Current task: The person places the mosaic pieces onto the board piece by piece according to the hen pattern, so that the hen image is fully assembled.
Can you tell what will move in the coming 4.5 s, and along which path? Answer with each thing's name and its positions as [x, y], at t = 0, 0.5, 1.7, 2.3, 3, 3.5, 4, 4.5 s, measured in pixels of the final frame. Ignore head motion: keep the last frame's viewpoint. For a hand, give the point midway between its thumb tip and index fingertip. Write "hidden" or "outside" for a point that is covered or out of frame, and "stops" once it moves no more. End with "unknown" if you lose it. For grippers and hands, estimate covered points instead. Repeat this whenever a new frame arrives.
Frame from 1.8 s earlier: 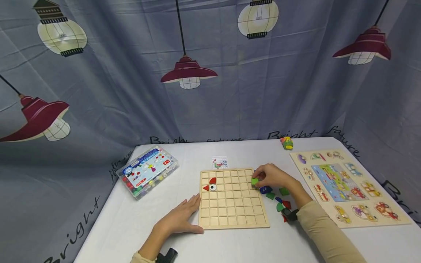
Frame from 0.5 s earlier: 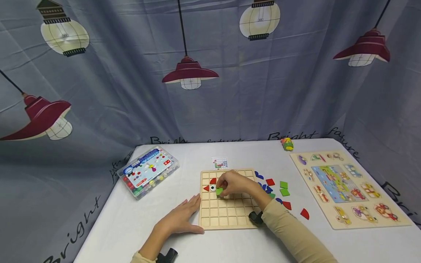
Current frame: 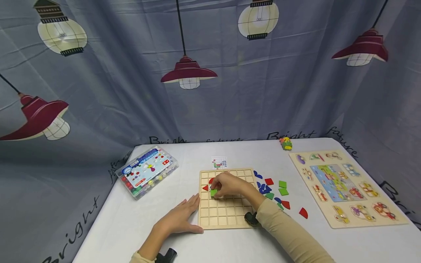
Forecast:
right hand: [217, 195] [216, 197] [216, 198] [218, 197] [225, 195] [239, 191] [253, 191] [267, 191]

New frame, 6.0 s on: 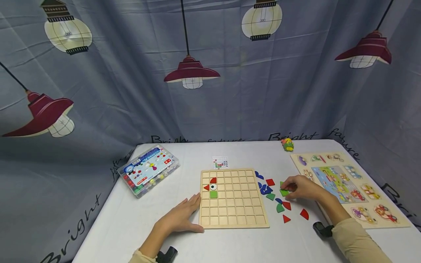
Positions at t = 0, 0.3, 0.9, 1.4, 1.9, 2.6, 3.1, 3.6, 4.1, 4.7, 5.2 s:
light green square tile: [285, 193] [286, 193] [287, 193] [287, 193] [287, 193] [276, 192] [265, 192] [251, 194] [238, 197] [225, 201] [216, 202]
right hand: [288, 196] [289, 196] [290, 196] [291, 197] [291, 196] [281, 195] [270, 196] [256, 198] [243, 201] [229, 204] [219, 206]

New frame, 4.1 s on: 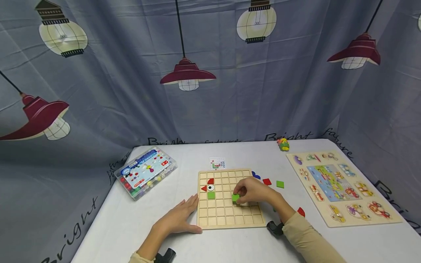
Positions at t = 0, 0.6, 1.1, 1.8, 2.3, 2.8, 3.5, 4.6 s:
light green square tile: [236, 197] [223, 201] [213, 203] stops
right hand: [240, 201] [227, 204] [217, 206] [214, 206] [214, 206] [214, 206] [217, 204] [254, 200]

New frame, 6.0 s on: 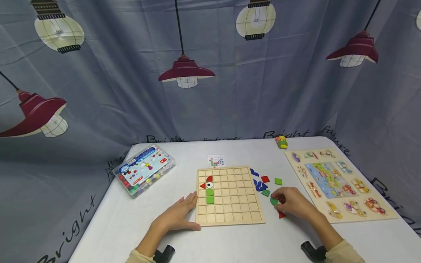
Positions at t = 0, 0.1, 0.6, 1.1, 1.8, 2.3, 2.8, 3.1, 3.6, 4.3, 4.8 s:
dark green quarter-circle tile: [274, 202] [274, 202] [274, 202] [275, 202] [271, 200] [260, 200] [241, 202] [229, 204] [217, 206] [211, 208] [211, 208]
right hand: [278, 205] [278, 205] [278, 206] [278, 206] [275, 204] [264, 203] [245, 205] [233, 207] [221, 209] [214, 212] [215, 211]

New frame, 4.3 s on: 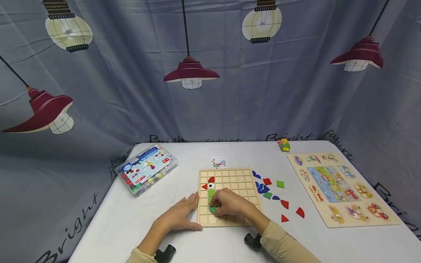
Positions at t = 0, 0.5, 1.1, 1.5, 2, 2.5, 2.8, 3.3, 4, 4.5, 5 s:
right hand: [216, 213] [216, 212] [216, 212] [216, 211] [226, 208] [244, 199] [252, 197] [265, 193] [276, 187] [283, 186] [283, 187]

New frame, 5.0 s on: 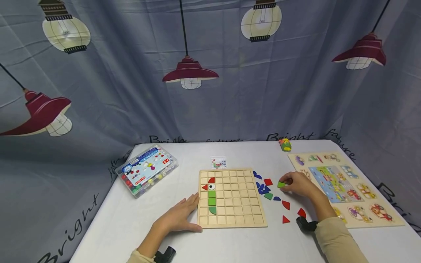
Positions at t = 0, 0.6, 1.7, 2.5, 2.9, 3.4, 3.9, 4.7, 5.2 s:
light green square tile: [282, 185] [274, 186] [248, 195] [226, 205] [221, 210] stops
right hand: [284, 187] [277, 189] [251, 198] [229, 209] [223, 213] [223, 213] [223, 214] [227, 213] [241, 216]

